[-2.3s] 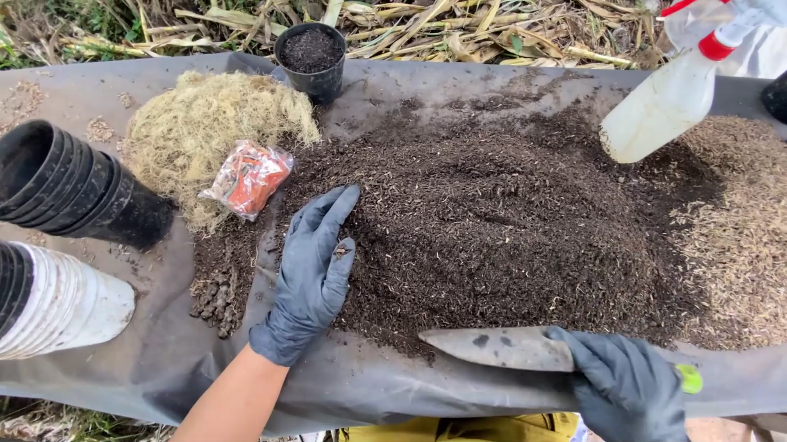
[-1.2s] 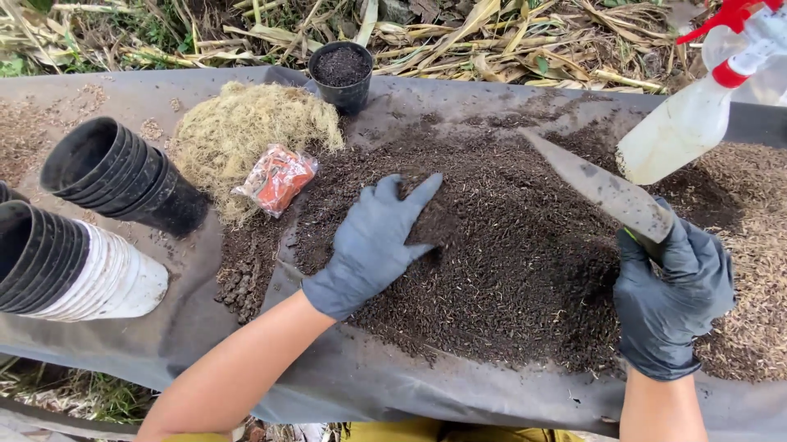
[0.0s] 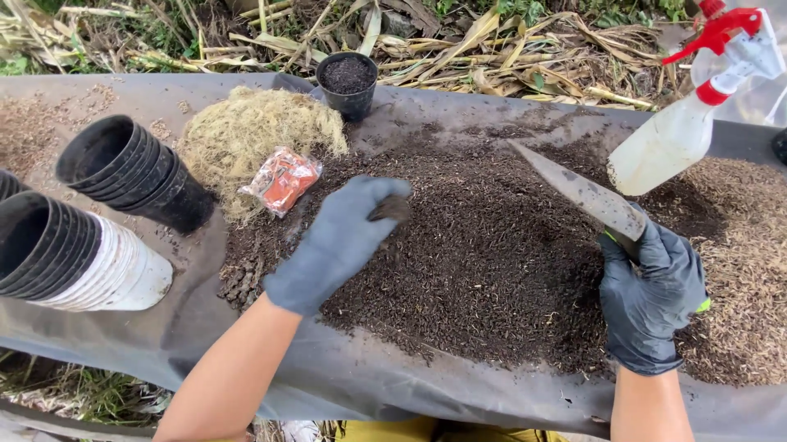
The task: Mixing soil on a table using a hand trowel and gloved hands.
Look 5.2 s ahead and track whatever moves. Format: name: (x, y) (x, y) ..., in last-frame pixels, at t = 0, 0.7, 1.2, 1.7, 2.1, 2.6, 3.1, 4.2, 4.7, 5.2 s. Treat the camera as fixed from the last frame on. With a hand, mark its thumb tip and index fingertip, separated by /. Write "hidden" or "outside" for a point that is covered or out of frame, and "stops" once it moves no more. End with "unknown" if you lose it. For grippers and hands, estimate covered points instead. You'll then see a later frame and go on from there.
metal hand trowel with green handle: (609, 211) (611, 207) (615, 210) (459, 235) (475, 245) (550, 285) (531, 330) (566, 327) (571, 230) (504, 243)
pile of dark soil mix: (480, 252) (474, 256) (482, 252) (464, 250) (476, 253) (479, 246) (486, 243) (484, 243) (482, 253) (490, 257)
left hand: (401, 222)/(413, 200) (403, 187)/(386, 187) (376, 159)/(390, 146) (342, 157)/(365, 136) (345, 155)/(373, 143) (352, 158)/(380, 153) (353, 157)/(385, 153) (361, 158)/(391, 158) (364, 159)/(395, 157) (411, 200)/(409, 137)
right hand: (608, 231)/(635, 207) (613, 229)/(640, 207) (609, 231)/(643, 220) (499, 244)/(507, 250) (505, 260)/(512, 234) (574, 305)/(590, 276) (567, 356)/(549, 330) (617, 331)/(599, 307) (582, 240)/(607, 231) (550, 257)/(517, 213)

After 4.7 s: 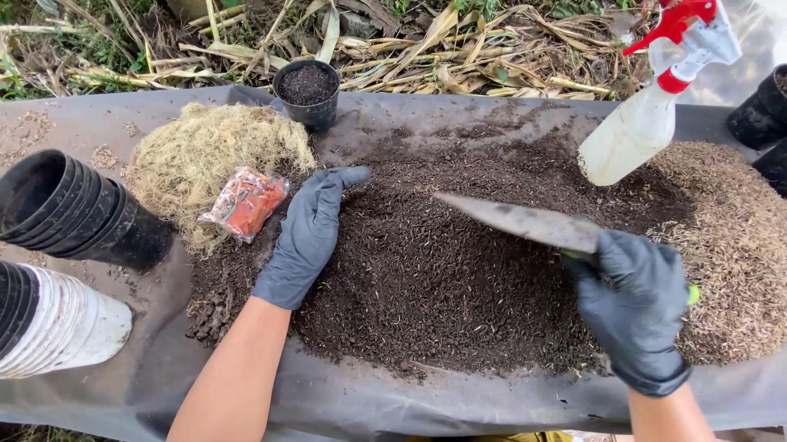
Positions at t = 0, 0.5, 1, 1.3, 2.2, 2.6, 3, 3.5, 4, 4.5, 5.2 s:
metal hand trowel with green handle: (553, 230) (488, 251) (564, 225) (590, 235) (550, 150) (536, 127) (529, 154) (483, 117) (420, 151) (536, 163) (579, 239)
left hand: (334, 178)/(367, 171) (389, 221)/(380, 150) (411, 245)/(419, 186) (397, 238)/(406, 214) (351, 190)/(355, 143) (323, 175)/(335, 137) (322, 177)/(333, 142) (307, 175)/(327, 141) (308, 169)/(324, 137) (336, 184)/(340, 163) (416, 261)/(426, 209)
right hand: (566, 240)/(589, 228) (536, 260)/(499, 220) (619, 254)/(581, 205) (635, 257)/(617, 227) (563, 153)/(594, 170) (568, 150)/(559, 131) (549, 162)/(548, 144) (503, 145)/(504, 131) (440, 156)/(435, 148) (566, 173)/(576, 173) (594, 268)/(616, 242)

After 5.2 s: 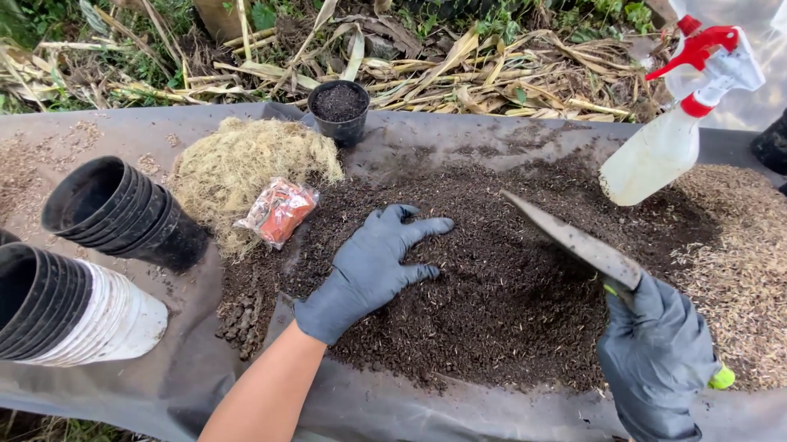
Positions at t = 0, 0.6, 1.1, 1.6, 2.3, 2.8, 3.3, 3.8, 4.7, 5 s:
metal hand trowel with green handle: (600, 258) (633, 243) (617, 248) (614, 252) (605, 255) (600, 261) (590, 283) (542, 345) (558, 301) (571, 243)
left hand: (438, 273)/(449, 224) (443, 210)/(437, 196) (454, 265)/(463, 212) (396, 260)/(436, 205) (391, 289)/(409, 215) (408, 253)/(429, 230) (411, 247)/(431, 234) (412, 225)/(427, 194) (419, 226)/(432, 191) (430, 233)/(437, 188)
right hand: (616, 287)/(637, 262) (633, 278)/(649, 265) (628, 282)/(651, 265) (621, 280)/(645, 269) (612, 282)/(637, 266) (606, 284)/(630, 268) (603, 291)/(627, 285) (594, 353)/(569, 327) (601, 300)/(583, 276) (611, 257)/(600, 231)

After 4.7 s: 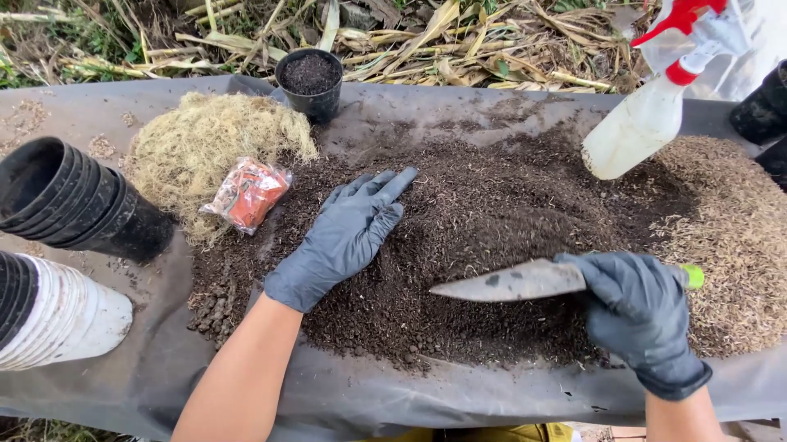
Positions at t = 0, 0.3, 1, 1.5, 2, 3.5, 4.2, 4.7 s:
metal hand trowel with green handle: (544, 280) (557, 220) (647, 193) (624, 216) (602, 161) (576, 175) (522, 134) (477, 144)
left hand: (400, 208)/(413, 170) (412, 214)/(418, 166) (385, 219)/(396, 194) (394, 211)/(402, 185) (394, 210)/(400, 188) (393, 200)/(396, 184) (382, 189)/(384, 173) (374, 181)/(374, 148)
right hand: (586, 277)/(569, 254) (598, 234)/(587, 208) (667, 210)/(673, 203) (629, 233)/(636, 231) (612, 180)/(621, 192) (588, 208)/(587, 218) (533, 137)/(546, 132) (503, 163)/(504, 145)

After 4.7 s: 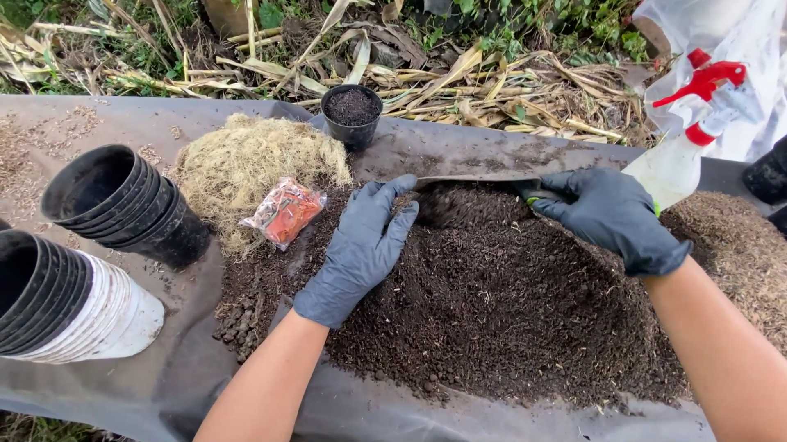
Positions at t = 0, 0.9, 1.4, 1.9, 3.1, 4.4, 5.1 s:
metal hand trowel with green handle: (504, 182) (621, 274) (567, 262) (614, 224) (606, 233) (601, 284) (537, 315)
left hand: (412, 209)/(412, 179) (450, 280)/(450, 206) (448, 298)/(423, 186) (454, 262)/(469, 226) (460, 310)/(465, 208) (431, 241)/(455, 215) (429, 239)/(453, 214)
right hand: (529, 201)/(530, 185) (672, 283)/(649, 261) (597, 286)/(601, 258) (639, 257)/(647, 231) (634, 257)/(638, 232) (629, 294)/(634, 272) (591, 322)/(570, 294)

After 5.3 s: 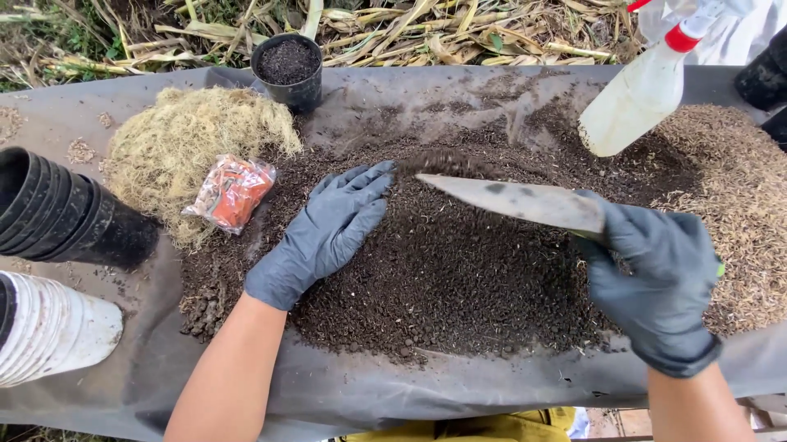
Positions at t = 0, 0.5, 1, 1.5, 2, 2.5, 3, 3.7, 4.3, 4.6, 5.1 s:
metal hand trowel with green handle: (553, 207) (619, 348) (562, 219) (629, 183) (613, 184) (620, 175) (625, 172) (623, 172) (616, 174) stops
left hand: (381, 211)/(394, 177) (388, 212)/(396, 174) (384, 208)/(399, 174) (383, 285)/(350, 171) (376, 257)/(382, 202) (385, 202)/(442, 155) (407, 204)/(440, 172) (395, 250)/(399, 190) (368, 216)/(371, 183) (334, 297)/(277, 228) (368, 227)/(352, 194)
right hand: (577, 224)/(587, 191) (664, 342)/(635, 323) (587, 218)/(594, 202) (631, 203)/(664, 188) (619, 205)/(646, 184) (623, 199)/(654, 180) (629, 196)/(658, 176) (626, 195)/(650, 174) (624, 201)/(642, 181) (623, 202)/(642, 188) (622, 206)/(637, 187)

